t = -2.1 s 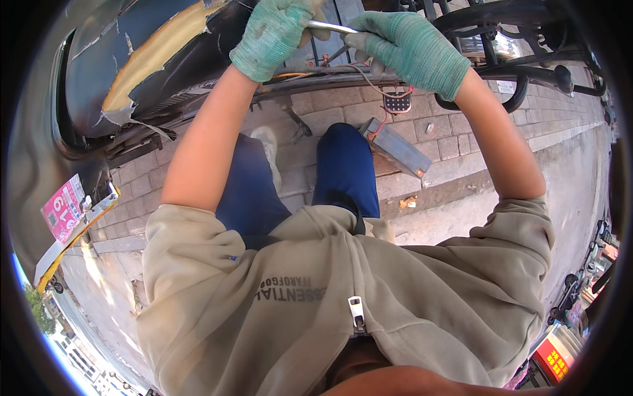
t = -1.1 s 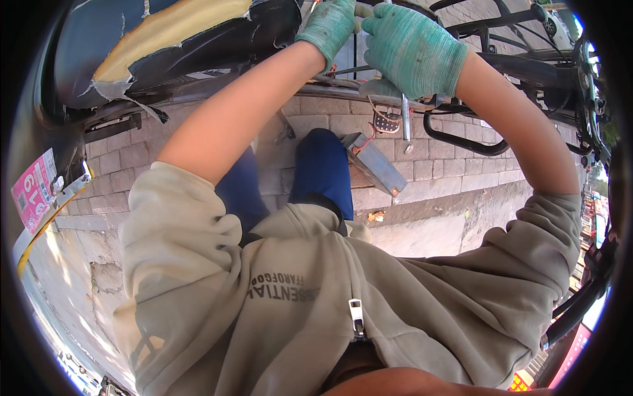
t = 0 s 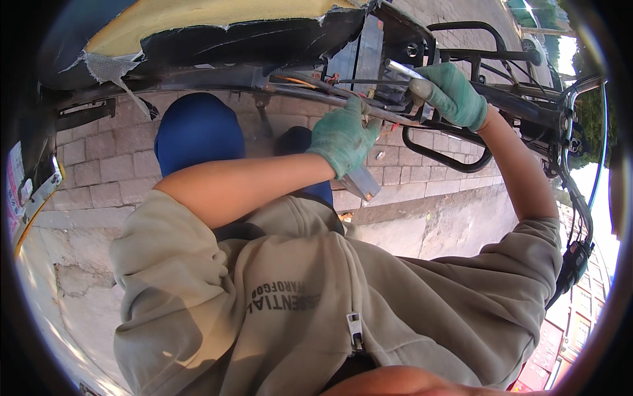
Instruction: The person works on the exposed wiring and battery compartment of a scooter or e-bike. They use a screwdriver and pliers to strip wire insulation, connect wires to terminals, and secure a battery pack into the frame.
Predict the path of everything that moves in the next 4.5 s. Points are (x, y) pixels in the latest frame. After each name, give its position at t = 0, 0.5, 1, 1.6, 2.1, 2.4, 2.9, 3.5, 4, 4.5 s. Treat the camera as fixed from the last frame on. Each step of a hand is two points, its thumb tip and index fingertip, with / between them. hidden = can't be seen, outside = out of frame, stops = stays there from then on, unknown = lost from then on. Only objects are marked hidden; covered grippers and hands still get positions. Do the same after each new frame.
T-handle socket wrench: (405, 75) (418, 87) (414, 117) (415, 95) (396, 52) (418, 71) (423, 130) (418, 86) (405, 103) (408, 101)
left hand: (377, 122)/(362, 114) (380, 88)/(368, 79) (391, 114)/(372, 83) (411, 136)/(396, 102) outside/(390, 31) (422, 4)/(406, 46) (355, 18)/(354, 38) (320, 83)/(307, 74) (314, 83)/(308, 77) (314, 82)/(309, 78)
right hand: (411, 87)/(418, 96) (431, 74)/(422, 61) (384, 75)/(406, 75) (416, 109)/(419, 80) (406, 70)/(416, 70) (427, 92)/(424, 70) (396, 99)/(392, 78) (405, 82)/(412, 68) (397, 68)/(404, 61) (409, 103)/(407, 83)

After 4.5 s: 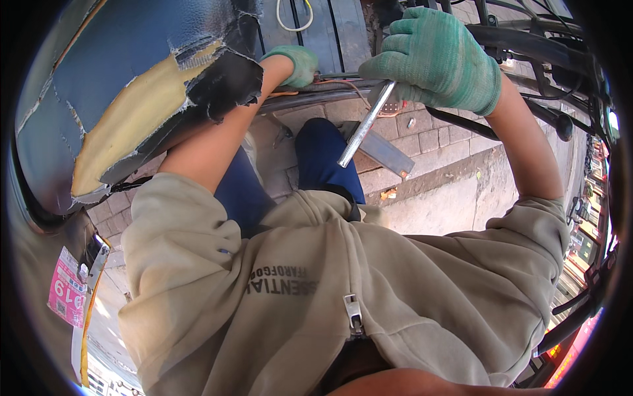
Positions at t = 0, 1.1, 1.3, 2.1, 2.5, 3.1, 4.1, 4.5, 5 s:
T-handle socket wrench: (384, 94) (354, 71) (346, 73) (348, 60) (367, 48) (347, 115) (364, 93) (370, 48) (463, 32)
left hand: (305, 77)/(301, 74) (303, 76)/(297, 73) (303, 75)/(297, 72) (304, 77)/(300, 73) (302, 76)/(302, 72) (309, 74)/(303, 69) (313, 72)/(306, 68) (307, 75)/(303, 68) (320, 78)/(307, 68)
right hand: (386, 96)/(376, 72) (347, 86)/(354, 55) (352, 81)/(352, 54) (337, 62)/(357, 51) (337, 62)/(372, 53) (357, 126)/(359, 127) (360, 75)/(347, 101) (348, 38)/(342, 54) (515, 51)/(499, 59)

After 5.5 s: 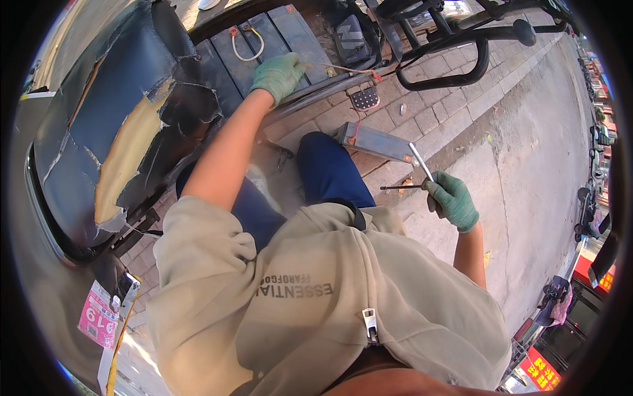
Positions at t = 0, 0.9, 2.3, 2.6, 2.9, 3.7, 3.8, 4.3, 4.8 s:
T-handle socket wrench: (425, 176) (374, 175) (374, 166) stops
orange cable with red terminal cap: (326, 65) (287, 66) (334, 52) (344, 70) (347, 78) (273, 57) (286, 51) (300, 43) (304, 34)
left hand: (307, 67)/(298, 73) (294, 117)/(286, 118) (303, 79)/(291, 85) (306, 78)/(291, 81) (306, 78)/(292, 79) (273, 72)/(270, 81) (284, 76)/(279, 82) (292, 82)/(288, 86) (284, 81)/(283, 87)
right hand: (428, 182)/(425, 189) (382, 180)/(381, 178) (377, 178)/(375, 177) (372, 196)/(369, 195) (365, 194)/(362, 193) (373, 157)/(374, 128) (372, 155)/(372, 129) (371, 154)/(374, 134) (374, 153)/(373, 136)

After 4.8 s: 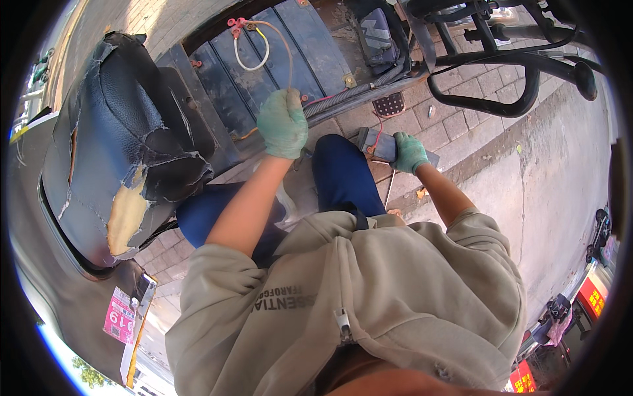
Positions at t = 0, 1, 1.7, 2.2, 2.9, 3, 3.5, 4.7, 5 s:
orange cable with red terminal cap: (291, 84) (267, 86) (222, 78) (276, 86) (250, 91) (244, 87) (199, 116) (196, 154) (201, 143)
left hand: (295, 92)/(295, 95) (276, 93)/(282, 97) (228, 83)/(242, 90) (281, 91)/(286, 104) (254, 91)/(269, 106) (250, 87)/(265, 103) (208, 107)/(232, 132) (204, 161)/(242, 169) (207, 145)/(245, 162)
right hand: (396, 158)/(396, 139) (402, 166)/(412, 138) (406, 170)/(410, 143) stops

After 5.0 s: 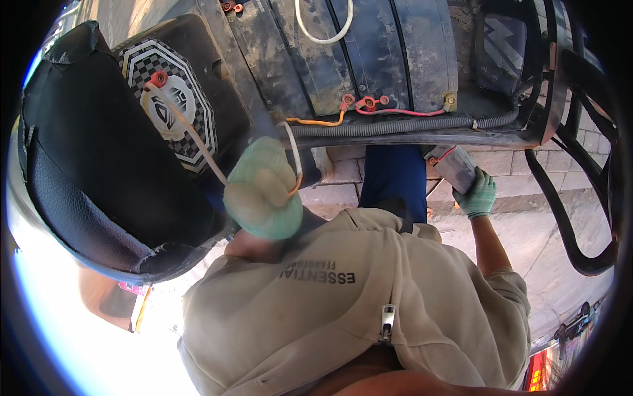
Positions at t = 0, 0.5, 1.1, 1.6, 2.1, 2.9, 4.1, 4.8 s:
dark green lead-acid battery: (453, 166) (450, 159) (450, 157) (450, 158) (450, 158) (453, 162) (455, 184) (456, 161)
orange cable with red terminal cap: (222, 177) (226, 151) (259, 125) (263, 133) (267, 133) (337, 80) (353, 84) (366, 75)
left hand: (228, 200)/(281, 201) (257, 174)/(288, 173) (275, 148)/(303, 160) (281, 154)/(308, 157) (283, 148)/(315, 159) (358, 99)/(357, 106) (377, 114)/(361, 112) (386, 95)/(373, 90)
right hand: (459, 185)/(477, 165) (457, 182)/(477, 163) (457, 181)/(477, 162) (458, 181)/(477, 162) (457, 182)/(476, 162) (457, 180)/(481, 164) (479, 157)/(497, 135) (451, 176)/(472, 151)

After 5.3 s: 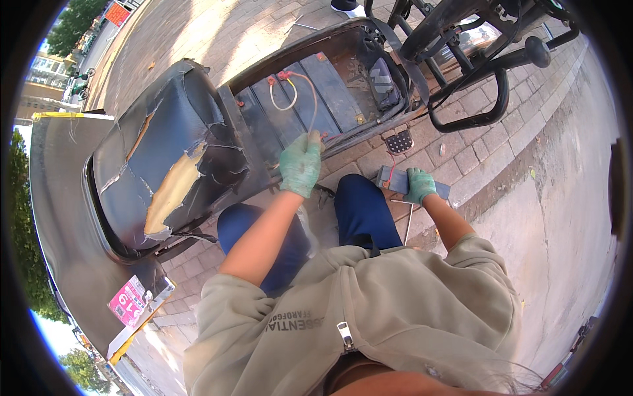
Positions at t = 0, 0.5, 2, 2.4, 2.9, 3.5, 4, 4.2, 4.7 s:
dark green lead-acid battery: (407, 182) (404, 182) (409, 182) (404, 184) (402, 183) (400, 215) (422, 237) (430, 231) (409, 153)
orange cable with red terminal cap: (313, 123) (322, 127) (333, 197) (336, 179) (340, 172) (346, 175) (302, 157) stops
left hand: (313, 133)/(315, 144) (321, 146)/(321, 154) (346, 256)/(348, 247) (375, 248)/(382, 241) (376, 252)/(381, 248) (372, 235)/(367, 238) (366, 224)/(360, 227) (377, 185)/(369, 223) (345, 105)/(348, 144)
right hand: (406, 195)/(410, 172) (403, 194)/(410, 174) (416, 195)/(417, 170) (415, 198)/(421, 180) (412, 201)/(420, 184) (405, 233)/(420, 211) (421, 258)/(463, 234) (423, 252)/(484, 226) (390, 121)/(442, 107)

